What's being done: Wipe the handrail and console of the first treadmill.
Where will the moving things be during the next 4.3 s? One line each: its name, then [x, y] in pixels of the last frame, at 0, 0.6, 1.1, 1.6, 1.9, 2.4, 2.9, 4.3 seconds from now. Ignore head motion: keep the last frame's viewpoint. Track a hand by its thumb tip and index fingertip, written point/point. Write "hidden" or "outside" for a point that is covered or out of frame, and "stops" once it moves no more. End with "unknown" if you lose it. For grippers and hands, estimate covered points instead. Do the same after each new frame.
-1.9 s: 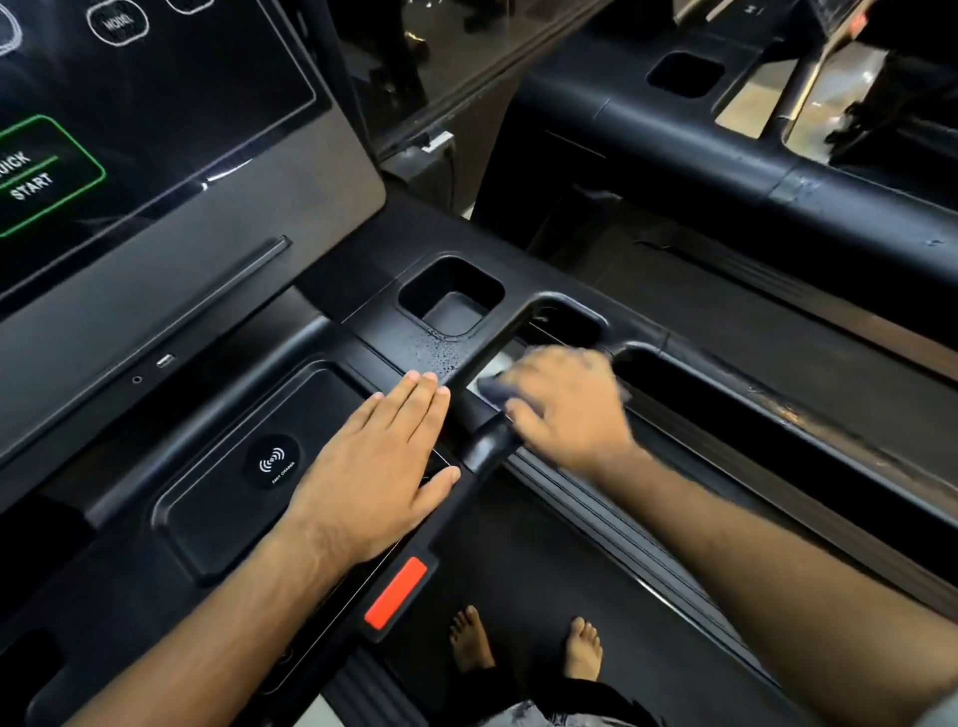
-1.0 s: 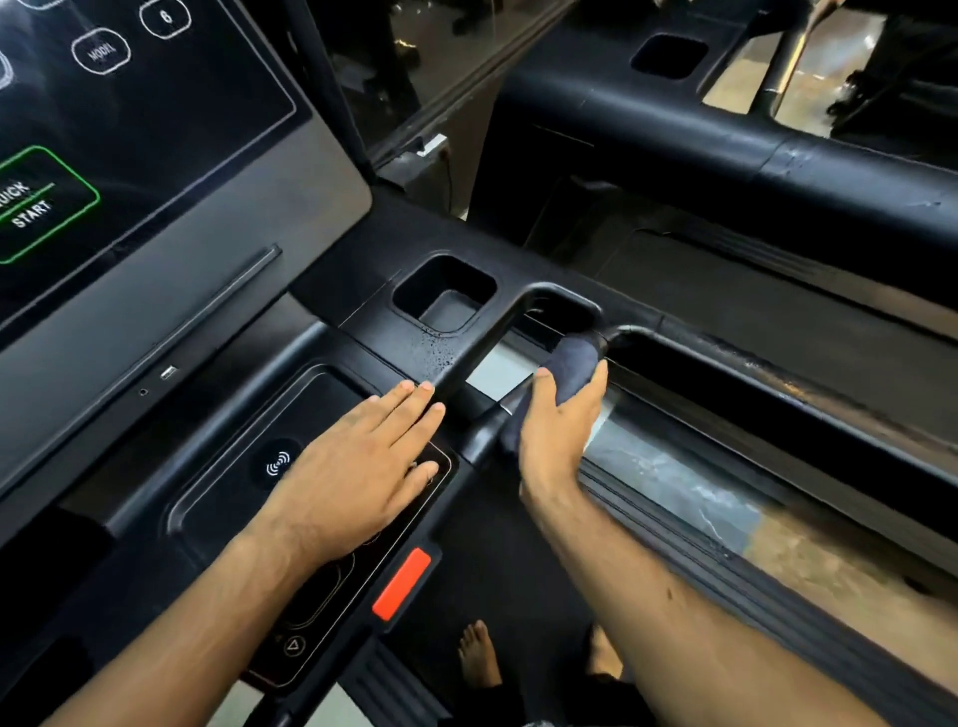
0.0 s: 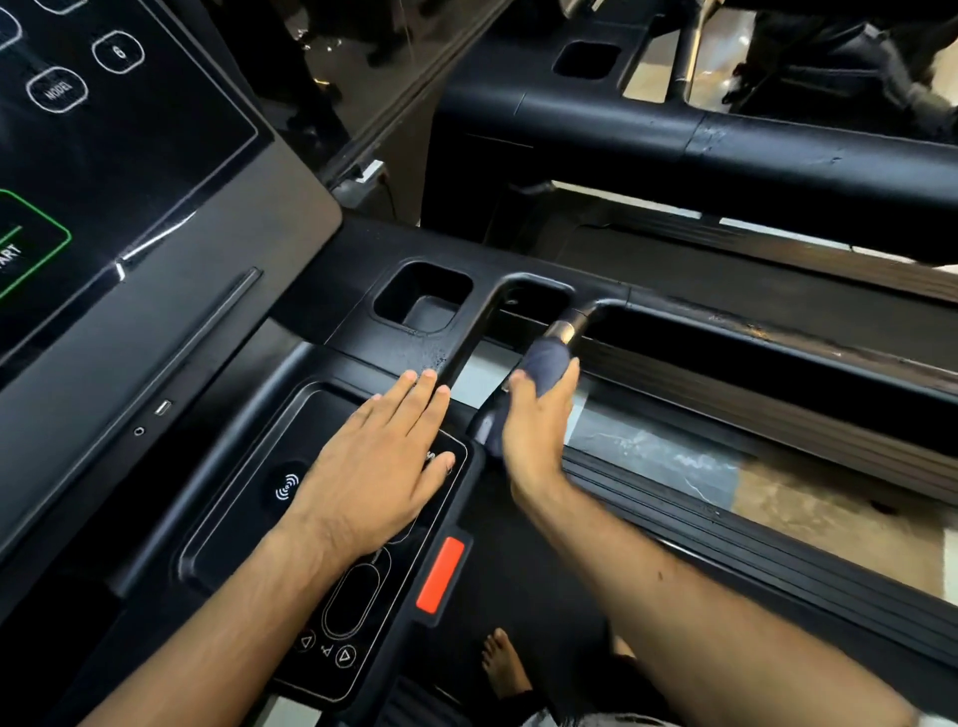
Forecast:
dark blue-grey cloth: [540, 367] [476, 391] [551, 311] [519, 358] [529, 344] [571, 361] [550, 399] [355, 339]
left hand: [446, 450]/[435, 386] [439, 452]/[419, 389] [449, 443]/[422, 381] [456, 433]/[429, 370] [457, 432]/[429, 372] [454, 438]/[431, 384] [453, 439]/[437, 377] [325, 390]/[300, 350]
right hand: [522, 364]/[574, 351] [457, 412]/[453, 406] [475, 365]/[514, 365] [492, 350]/[511, 359] [486, 366]/[509, 367] [568, 364]/[570, 347] [558, 360]/[534, 371] [370, 363]/[356, 321]

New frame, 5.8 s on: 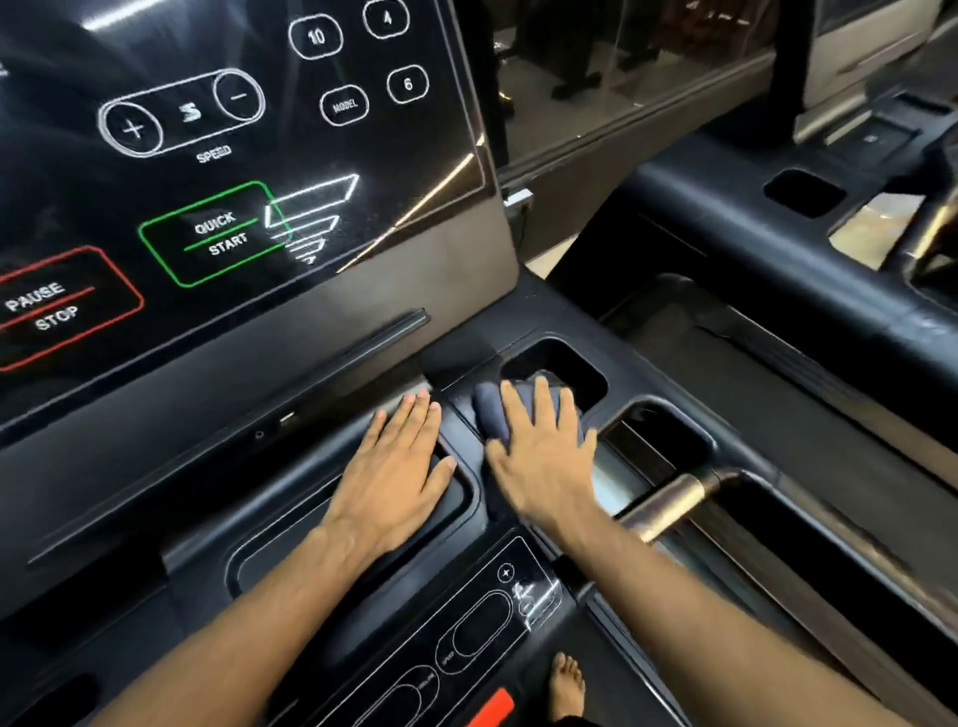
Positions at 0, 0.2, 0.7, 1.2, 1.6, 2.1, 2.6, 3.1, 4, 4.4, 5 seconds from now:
dark blue-grey cloth: [501, 411] [540, 396] [589, 387] [609, 339] [567, 342] [548, 303] [522, 311] [498, 281] [468, 250] [485, 264] [512, 260]
left hand: [452, 455]/[435, 396] [466, 451]/[449, 390] [484, 448]/[476, 384] [516, 418]/[500, 363] [526, 410]/[503, 362] [528, 400]/[506, 353] [518, 404]/[493, 358] [511, 399]/[485, 353] [518, 386]/[492, 348] [525, 377]/[499, 341] [535, 369]/[511, 334]
right hand: [489, 443]/[504, 385] [532, 413]/[573, 376] [571, 392]/[620, 369] [588, 358]/[621, 335] [579, 340]/[592, 318] [551, 313]/[562, 286] [535, 301]/[527, 273] [485, 319]/[460, 288] [466, 286]/[440, 261] [485, 290]/[463, 258] [506, 285]/[497, 250]

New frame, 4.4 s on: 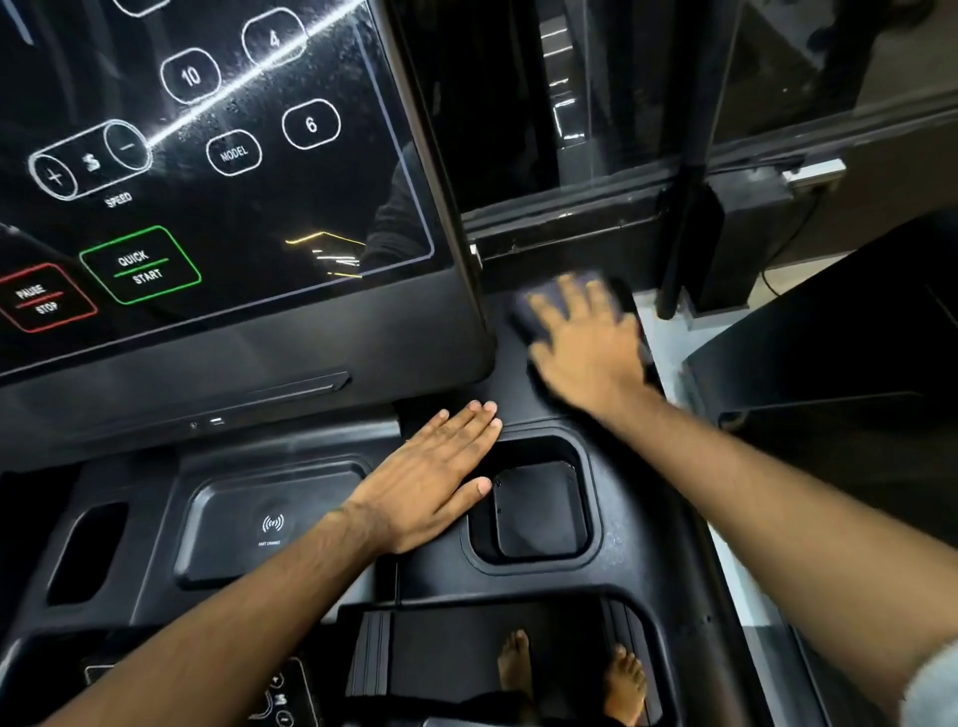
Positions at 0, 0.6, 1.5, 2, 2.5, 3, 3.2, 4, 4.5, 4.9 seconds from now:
dark blue-grey cloth: [557, 306] [594, 312] [650, 411] [607, 519] [479, 448] [483, 480] [516, 510] [538, 433] [552, 549] [545, 459]
left hand: [488, 476]/[497, 416] [504, 475]/[515, 414] [505, 484]/[519, 419] [486, 501]/[511, 433] [402, 487]/[435, 423] [408, 484]/[441, 424] [425, 474]/[449, 418] [417, 479]/[448, 418] [424, 475]/[443, 421] [420, 469]/[442, 416]
right hand: [538, 340]/[537, 290] [565, 343]/[585, 291] [617, 434]/[670, 392] [572, 560]/[625, 481] [466, 484]/[513, 423] [487, 526]/[500, 505] [545, 546]/[535, 527] [548, 494]/[502, 504] [526, 530]/[543, 544] [535, 516]/[564, 434]

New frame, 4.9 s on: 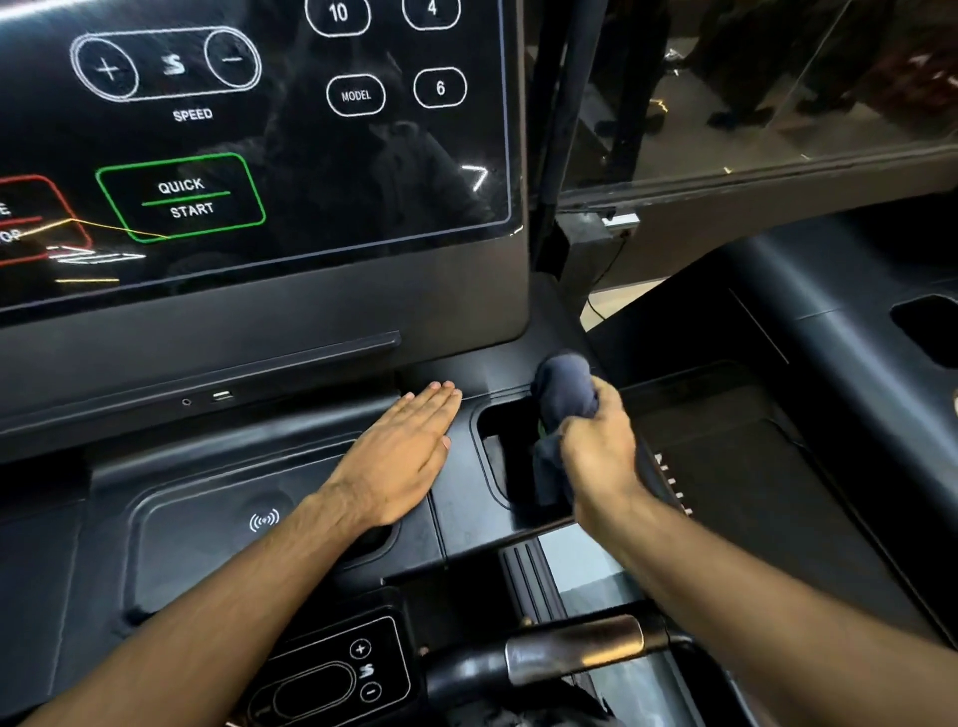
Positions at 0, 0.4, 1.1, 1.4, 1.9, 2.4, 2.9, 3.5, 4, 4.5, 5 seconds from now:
dark blue-grey cloth: [560, 405] [500, 424] [569, 444] [602, 454] [620, 457] [694, 529] [572, 530] [568, 520] [639, 515] [680, 569] [617, 513]
left hand: [448, 430]/[456, 382] [446, 431]/[455, 382] [458, 434]/[465, 382] [463, 442]/[470, 389] [494, 460]/[519, 415] [516, 471]/[547, 431] [513, 498]/[554, 459] [489, 499]/[535, 454] [491, 502]/[537, 457] [491, 500]/[537, 459] [477, 491]/[521, 449]
right hand: [563, 449]/[568, 385] [482, 461]/[492, 453] unknown

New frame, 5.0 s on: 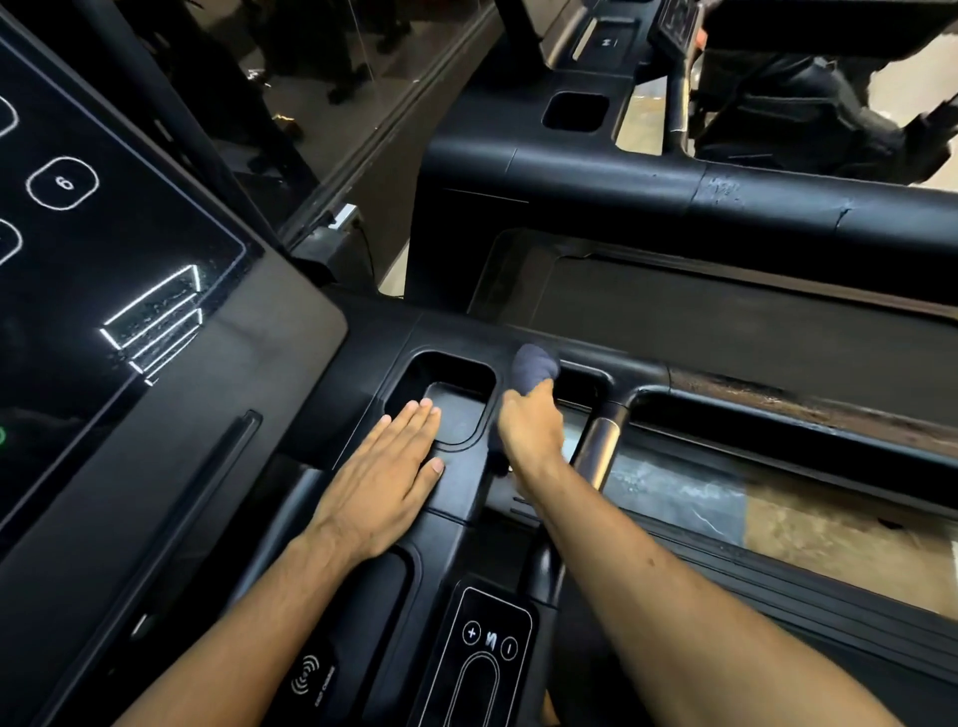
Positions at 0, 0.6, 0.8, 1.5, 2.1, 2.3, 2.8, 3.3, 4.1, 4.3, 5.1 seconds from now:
dark blue-grey cloth: [530, 375] [496, 376] [478, 308] [441, 303] [488, 318] [520, 315] [570, 328] [577, 339] [687, 351] [650, 357] [772, 372]
left hand: [435, 456]/[434, 403] [420, 449]/[415, 398] [421, 408]/[410, 362] [412, 338]/[392, 309] [450, 334]/[433, 301] [458, 336]/[442, 305] [491, 341]/[480, 309] [530, 349]/[514, 322] [574, 359]/[561, 331] [588, 362]/[574, 332] [636, 376]/[624, 345]
right hand: [503, 401]/[516, 381] [496, 426]/[491, 394] [498, 353]/[489, 302] [430, 332]/[433, 290] [483, 331]/[485, 305] [491, 339]/[504, 316] [557, 330]/[574, 324] [562, 358]/[577, 340] [653, 351]/[657, 341] [651, 357]/[654, 338] [700, 367]/[709, 359]

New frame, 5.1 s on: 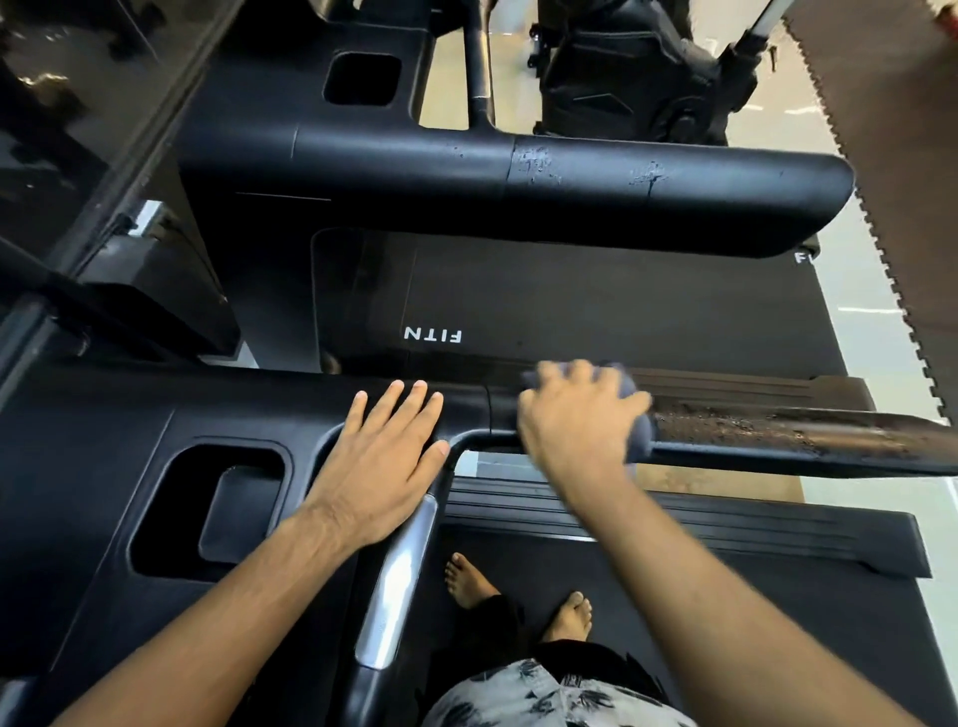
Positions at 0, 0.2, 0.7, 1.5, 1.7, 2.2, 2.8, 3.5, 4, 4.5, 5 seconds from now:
dark blue-grey cloth: [591, 390] [574, 393] [566, 398] [688, 396] [620, 402] [761, 401] [834, 412] [821, 421] [903, 415] [853, 538] [875, 485]
left hand: [441, 440]/[436, 388] [454, 438]/[448, 386] [489, 442]/[481, 388] [534, 450]/[523, 392] [542, 450]/[531, 392] [589, 455]/[575, 394] [632, 456]/[614, 394] [684, 461]/[660, 398] [737, 463]/[713, 400] [802, 461]/[812, 421] [830, 447]/[844, 427]
right hand: [520, 399]/[532, 381] [565, 391]/[574, 375] [529, 426]/[539, 401] [662, 386]/[664, 382] [604, 433]/[600, 403] [695, 394]/[691, 387] [772, 396]/[766, 390] [791, 433]/[780, 405] [895, 426]/[890, 401] [845, 547]/[908, 545] [873, 474]/[898, 492]

